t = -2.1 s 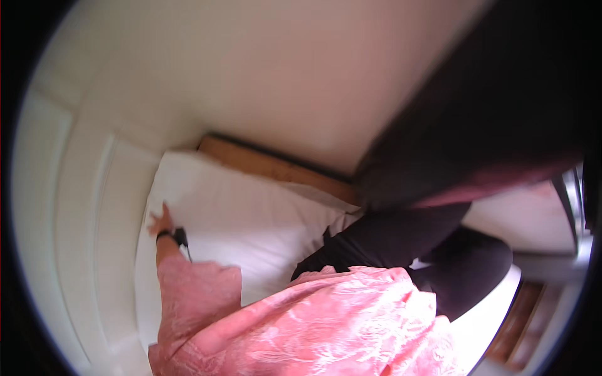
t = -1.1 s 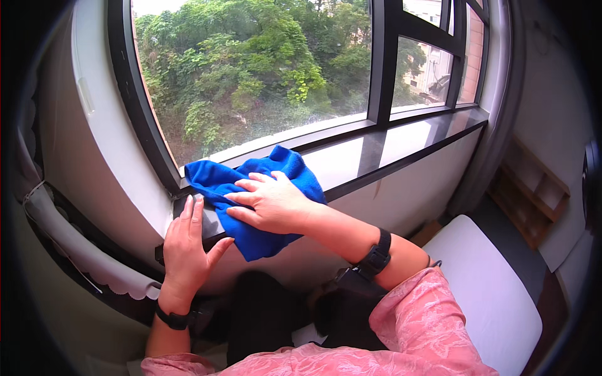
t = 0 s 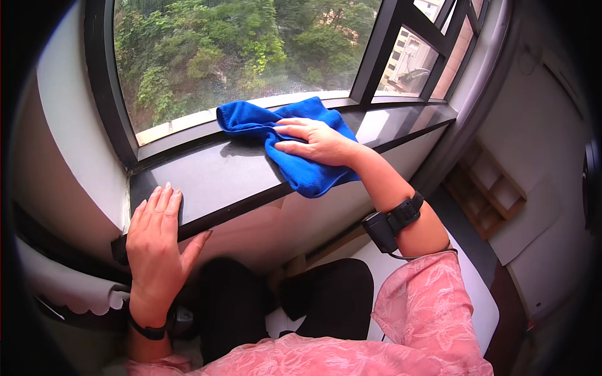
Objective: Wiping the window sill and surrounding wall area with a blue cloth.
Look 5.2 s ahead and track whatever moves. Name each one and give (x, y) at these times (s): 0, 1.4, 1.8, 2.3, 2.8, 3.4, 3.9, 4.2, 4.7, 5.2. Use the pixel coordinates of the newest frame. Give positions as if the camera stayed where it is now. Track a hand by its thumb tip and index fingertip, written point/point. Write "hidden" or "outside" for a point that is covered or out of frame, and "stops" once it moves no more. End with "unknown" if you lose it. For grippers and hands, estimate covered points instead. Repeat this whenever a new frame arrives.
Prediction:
blue cloth: (293, 143) (286, 125) (380, 121) (255, 178) (365, 183) (332, 196) (314, 227) (324, 207) (298, 229) (308, 213)
left hand: (199, 231)/(176, 190) (192, 239)/(174, 204) (190, 235)/(174, 205) (189, 230)/(173, 201) (260, 262)/(266, 243) (266, 231)/(281, 203) (277, 234)/(292, 210) (272, 234)/(287, 210) (279, 235)/(287, 208) (285, 239)/(288, 209)
right hand: (282, 149)/(277, 131) (278, 133)/(273, 120) (361, 116)/(367, 109) (249, 176)/(253, 161) (376, 178)/(365, 171) (312, 189)/(330, 183) (312, 221)/(318, 214) (299, 209)/(321, 201) (265, 233)/(286, 228) (265, 220)/(283, 208)

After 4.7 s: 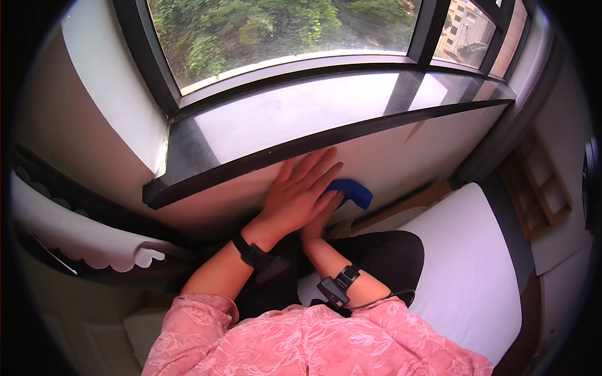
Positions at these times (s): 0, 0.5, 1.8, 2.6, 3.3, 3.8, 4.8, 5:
blue cloth: (349, 192) (361, 175) (250, 196) (295, 207) (319, 212) (334, 206) (364, 194) (347, 211)
left hand: (328, 194)/(339, 165) (335, 199)/(341, 166) (229, 215)/(216, 192) (257, 235)/(267, 219) (234, 227)/(242, 219) (334, 215)/(336, 188) (333, 179)/(338, 160) (332, 176)/(339, 159)
right hand: (313, 193)/(336, 190) (315, 179)/(335, 168) (245, 206)/(222, 189) (284, 221)/(269, 211) (312, 227)/(304, 219) (351, 212)/(354, 212) (364, 188)/(355, 189) (350, 205)/(339, 208)

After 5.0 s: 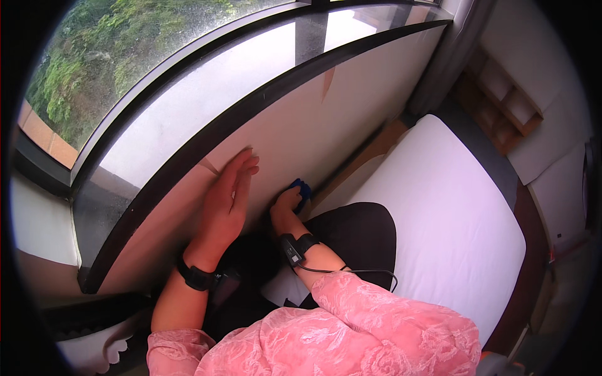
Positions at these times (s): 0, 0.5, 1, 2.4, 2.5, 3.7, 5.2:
blue cloth: (299, 191) (281, 148) (338, 117) (345, 139) (338, 145) (360, 146) (322, 17)
left hand: (244, 178)/(247, 153) (230, 174)/(237, 152) (240, 179)/(248, 166) (245, 183)/(253, 175) (245, 184)/(252, 176) (256, 183)/(261, 173) (183, 157)/(157, 126)
right hand: (299, 184)/(289, 190) (254, 155)/(257, 148) (329, 101)/(325, 101) (353, 114)/(351, 119) (351, 117)/(349, 121) (352, 117)/(357, 118) (314, 26)/(314, 20)

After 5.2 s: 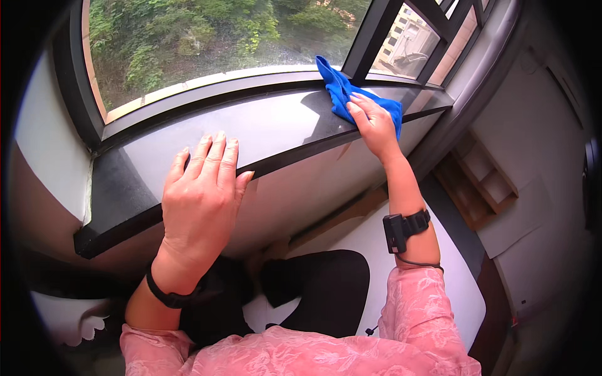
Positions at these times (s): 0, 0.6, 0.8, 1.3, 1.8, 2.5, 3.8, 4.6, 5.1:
blue cloth: (359, 100) (171, 167) (183, 160) (250, 135) (112, 210) (190, 166) (184, 236) (203, 247) (149, 250)
left hand: (242, 175)/(230, 142) (182, 230)/(154, 175) (228, 225)/(201, 165) (262, 178)/(257, 136) (120, 261)/(106, 235) (200, 209)/(203, 184) (178, 259)/(186, 244) (197, 265)/(196, 250) (146, 263)/(141, 251)
right hand: (352, 106)/(352, 98) (145, 228)/(131, 196) (186, 217)/(171, 194) (299, 165)/(298, 124) (156, 237)/(127, 203) (251, 189)/(236, 158) (222, 236)/(201, 233) (244, 248)/(229, 242) (229, 224)/(211, 218)

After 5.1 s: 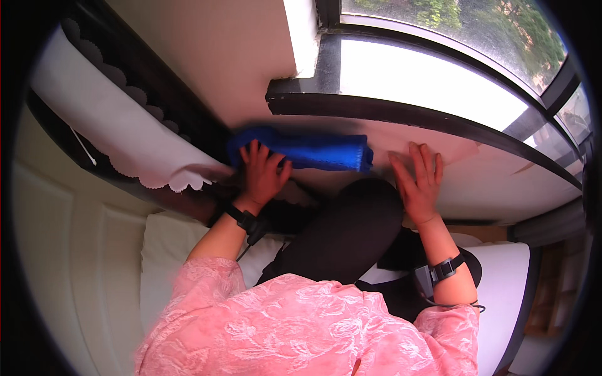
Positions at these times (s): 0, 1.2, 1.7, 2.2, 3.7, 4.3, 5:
blue cloth: (301, 150) outside (269, 92) outside (260, 224) (230, 210) (241, 203)
left hand: (289, 161)/(292, 147) outside (262, 83)/(238, 55) outside (249, 243)/(244, 234) (223, 230)/(216, 219) (250, 216)/(247, 201)
right hand: (401, 171)/(393, 155) (406, 177)/(396, 156) (409, 177)/(401, 156) (408, 175)/(401, 154) (413, 162)/(403, 144) (424, 169)/(418, 152) (261, 212)/(224, 185)

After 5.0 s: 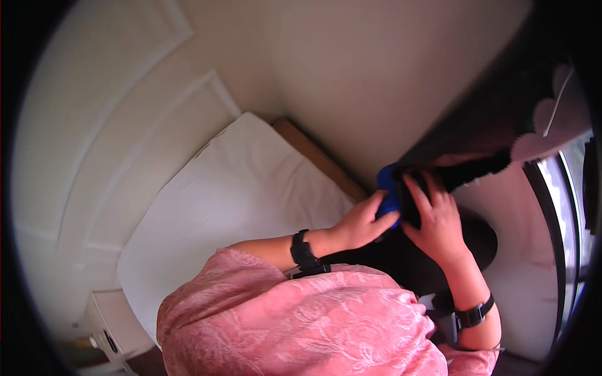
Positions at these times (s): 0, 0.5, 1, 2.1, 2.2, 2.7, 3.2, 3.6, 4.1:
blue cloth: (388, 196) (391, 217) (480, 250) (525, 276) (532, 257) (517, 213) (524, 215) (532, 232) (515, 210)
left hand: (393, 214)/(390, 196) (388, 245)/(390, 220) (332, 239)/(348, 226) (282, 217)/(273, 201) (281, 210)/(272, 194) (349, 313)/(361, 301) (234, 203)/(222, 191) (302, 240)/(301, 217) (259, 163)/(247, 150)
right hand: (410, 220)/(409, 176) (401, 227)/(400, 182) (489, 249)/(514, 227) (547, 260)/(557, 251) (550, 249)/(562, 230) (534, 205)/(544, 183) (544, 206)/(555, 184) (551, 222)/(561, 202) (523, 219)/(539, 191)

